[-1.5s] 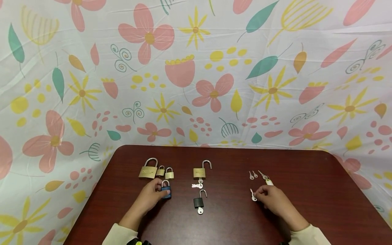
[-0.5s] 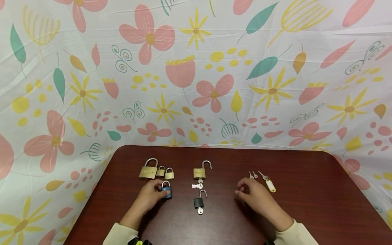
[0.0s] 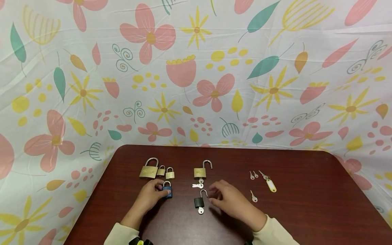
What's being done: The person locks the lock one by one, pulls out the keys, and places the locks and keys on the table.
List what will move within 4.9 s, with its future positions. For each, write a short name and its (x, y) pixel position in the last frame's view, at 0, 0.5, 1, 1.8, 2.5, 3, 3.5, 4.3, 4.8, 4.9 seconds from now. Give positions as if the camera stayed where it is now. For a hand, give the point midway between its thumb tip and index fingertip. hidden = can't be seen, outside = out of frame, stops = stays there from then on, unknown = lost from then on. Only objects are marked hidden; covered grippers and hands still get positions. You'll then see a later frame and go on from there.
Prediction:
black padlock: (200, 201) (199, 202) (199, 202) (198, 201) (203, 185) (203, 184) (204, 181) stops
single silver key: (201, 210) (201, 210) (199, 211) (200, 211) (203, 196) (202, 193) (203, 191) stops
left hand: (173, 188) (172, 188) (172, 188) (180, 186) (208, 185) (212, 185) (213, 182) (218, 184) stops
right hand: (216, 195) (204, 199) (205, 204) (204, 202) (207, 188) (209, 184) (216, 176) (213, 172) stops

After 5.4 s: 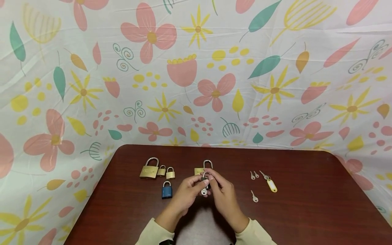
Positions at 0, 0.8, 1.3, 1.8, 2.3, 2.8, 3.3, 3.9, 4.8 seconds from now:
black padlock: (206, 181) (199, 174) (198, 173) (196, 172) (194, 170) (191, 168) (179, 165) (163, 172) (156, 188)
single silver key: (204, 191) (204, 182) (204, 181) (203, 179) (202, 179) (204, 177) (216, 172) (237, 171) (251, 184)
left hand: (216, 181) (208, 176) (207, 175) (206, 174) (203, 172) (199, 168) (187, 163) (170, 169) (162, 186)
right hand: (213, 173) (212, 179) (210, 180) (210, 179) (208, 179) (210, 175) (223, 172) (244, 173) (259, 185)

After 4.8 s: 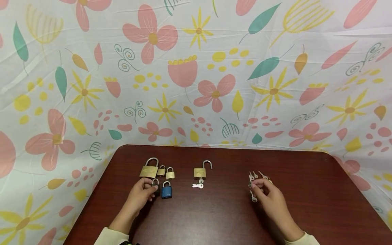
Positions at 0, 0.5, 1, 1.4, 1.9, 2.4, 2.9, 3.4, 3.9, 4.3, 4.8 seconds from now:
single silver key: (251, 184) (258, 187) (264, 191) (265, 196) (264, 198) stops
left hand: (162, 186) (163, 190) (163, 190) (163, 185) (179, 174) (195, 174) (203, 174) (206, 172) (207, 175) stops
right hand: (258, 185) (265, 188) (272, 191) (274, 197) (272, 199) (271, 200) (271, 199) (271, 197) (267, 184) (261, 180) (250, 179)

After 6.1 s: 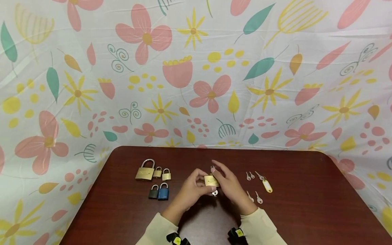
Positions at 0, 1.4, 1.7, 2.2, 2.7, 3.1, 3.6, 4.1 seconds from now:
medium brass padlock: (211, 180) (214, 181) (214, 181) (214, 182) (212, 180) (208, 176) (198, 171) (195, 169)
bunch of silver keys: (215, 193) (214, 196) (214, 197) (214, 198) (213, 195) (209, 189) (206, 179) (203, 177)
left hand: (219, 183) (226, 182) (226, 183) (226, 185) (224, 181) (218, 176) (207, 168) (204, 167)
right hand: (218, 164) (223, 164) (222, 165) (222, 169) (221, 160) (219, 163) (214, 171) (210, 175)

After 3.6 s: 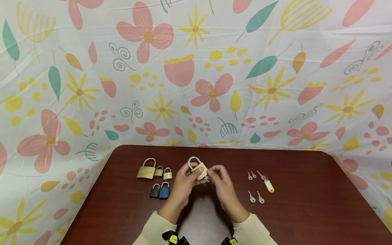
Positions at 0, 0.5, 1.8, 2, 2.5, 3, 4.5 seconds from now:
medium brass padlock: (199, 170) (197, 168) (197, 168) (197, 168) (194, 167) (192, 166) (184, 164)
bunch of silver keys: (208, 178) (205, 177) (205, 176) (205, 177) (203, 176) (203, 177) (212, 172)
left hand: (208, 167) (205, 166) (204, 165) (204, 165) (202, 164) (200, 163) (191, 162)
right hand: (215, 170) (211, 175) (210, 174) (210, 174) (208, 173) (207, 173) (218, 168)

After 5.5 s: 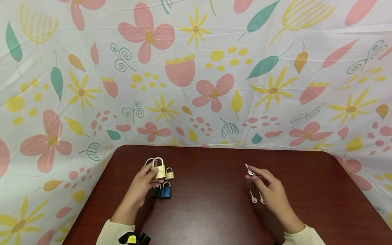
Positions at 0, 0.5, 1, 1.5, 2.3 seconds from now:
medium brass padlock: (159, 171) (147, 179) (143, 188) (143, 191) (144, 191)
bunch of silver keys: (251, 175) (261, 183) (268, 186) (274, 191) (276, 199)
left hand: (164, 165) (152, 172) (148, 181) (149, 185) (148, 186)
right hand: (256, 171) (266, 178) (275, 182) (281, 186) (279, 194)

